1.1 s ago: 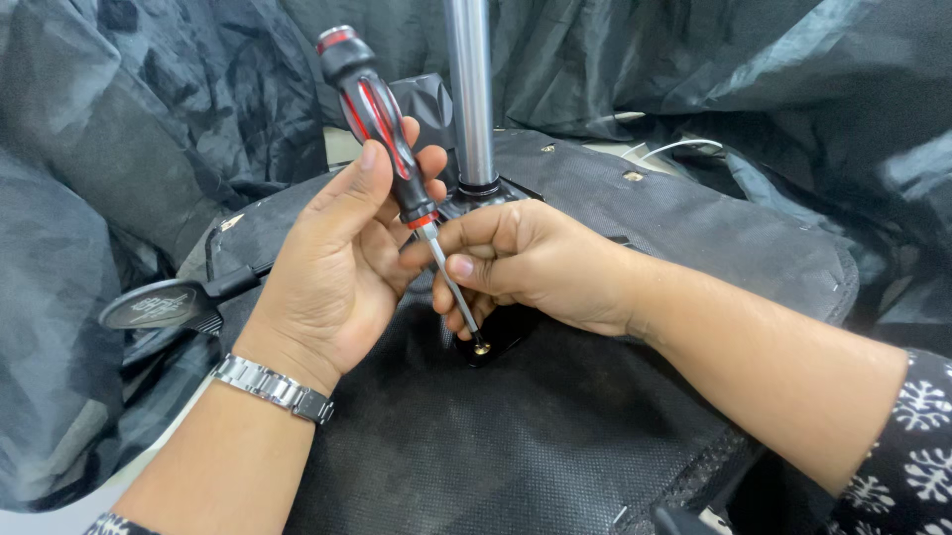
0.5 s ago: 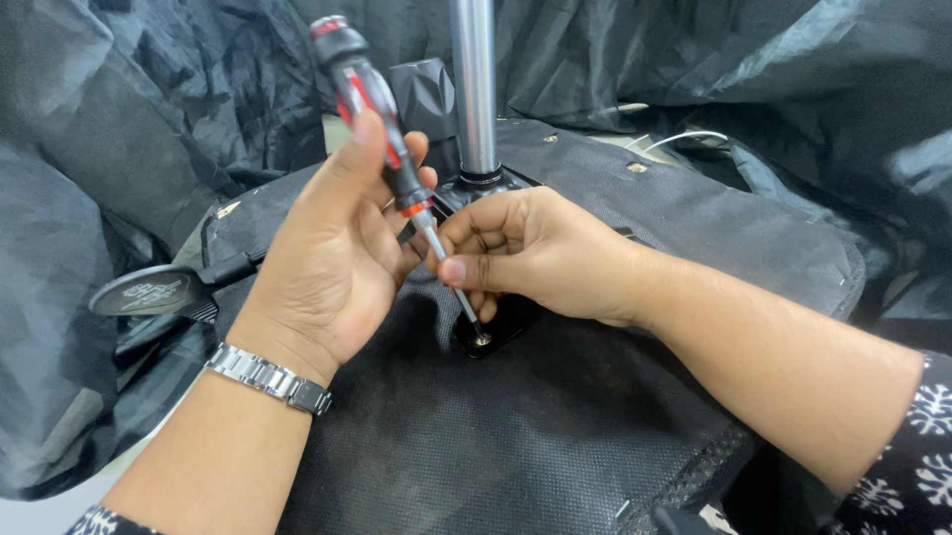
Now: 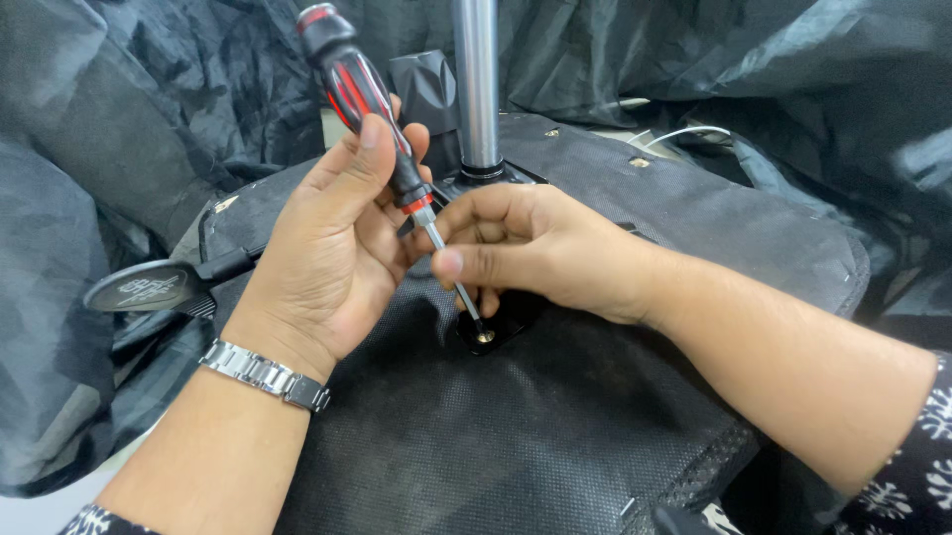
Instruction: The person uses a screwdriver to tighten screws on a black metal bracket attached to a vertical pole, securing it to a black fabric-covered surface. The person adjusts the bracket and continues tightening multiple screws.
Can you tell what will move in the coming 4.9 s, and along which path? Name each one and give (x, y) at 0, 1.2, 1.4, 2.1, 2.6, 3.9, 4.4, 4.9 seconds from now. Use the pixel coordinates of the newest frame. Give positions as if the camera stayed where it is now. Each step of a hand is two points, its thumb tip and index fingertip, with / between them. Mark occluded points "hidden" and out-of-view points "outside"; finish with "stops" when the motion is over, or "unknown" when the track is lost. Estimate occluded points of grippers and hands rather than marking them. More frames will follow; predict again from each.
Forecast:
red and black screwdriver: (403, 172) (370, 168) (385, 170) (392, 169) (413, 166) (397, 173) (409, 165) (394, 176)
left hand: (365, 132)/(396, 117) (258, 61)/(389, 88) (303, 112)/(394, 71) (318, 113)/(392, 71) (359, 112)/(396, 97) (363, 115)/(423, 99) (379, 125)/(412, 98) (392, 130)/(395, 116)
right hand: (449, 261)/(432, 256) (438, 256)/(414, 254) (441, 263)/(416, 259) (445, 260)/(420, 260) (444, 284)/(433, 263) (446, 280)/(421, 263) (451, 278)/(422, 247) (449, 291)/(433, 275)

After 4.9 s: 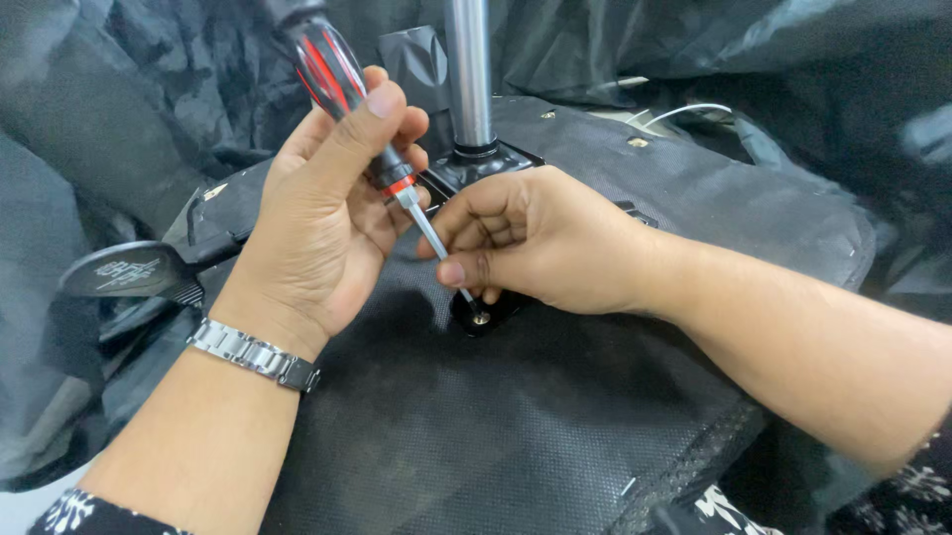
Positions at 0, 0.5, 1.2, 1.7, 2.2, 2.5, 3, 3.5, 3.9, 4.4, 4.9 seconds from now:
red and black screwdriver: (382, 156) (391, 149) (410, 149) (397, 150) stops
left hand: (378, 107)/(382, 93) (320, 77)/(388, 69) (322, 69)/(406, 90) (343, 86)/(397, 74) (321, 80)/(406, 74) (342, 83)/(399, 83) (329, 73)/(412, 78) (349, 82)/(399, 85) (317, 66)/(411, 81) (357, 98)/(414, 79) (390, 86)/(406, 81)
right hand: (441, 278)/(425, 261) (449, 266)/(413, 252) (444, 269)/(431, 268) (440, 265)/(434, 250) (441, 254)/(409, 255) (438, 271)/(423, 246) (442, 265)/(408, 257) (440, 271)/(425, 247) (443, 264)/(412, 254) (447, 259)/(408, 246) (441, 293)/(412, 247)

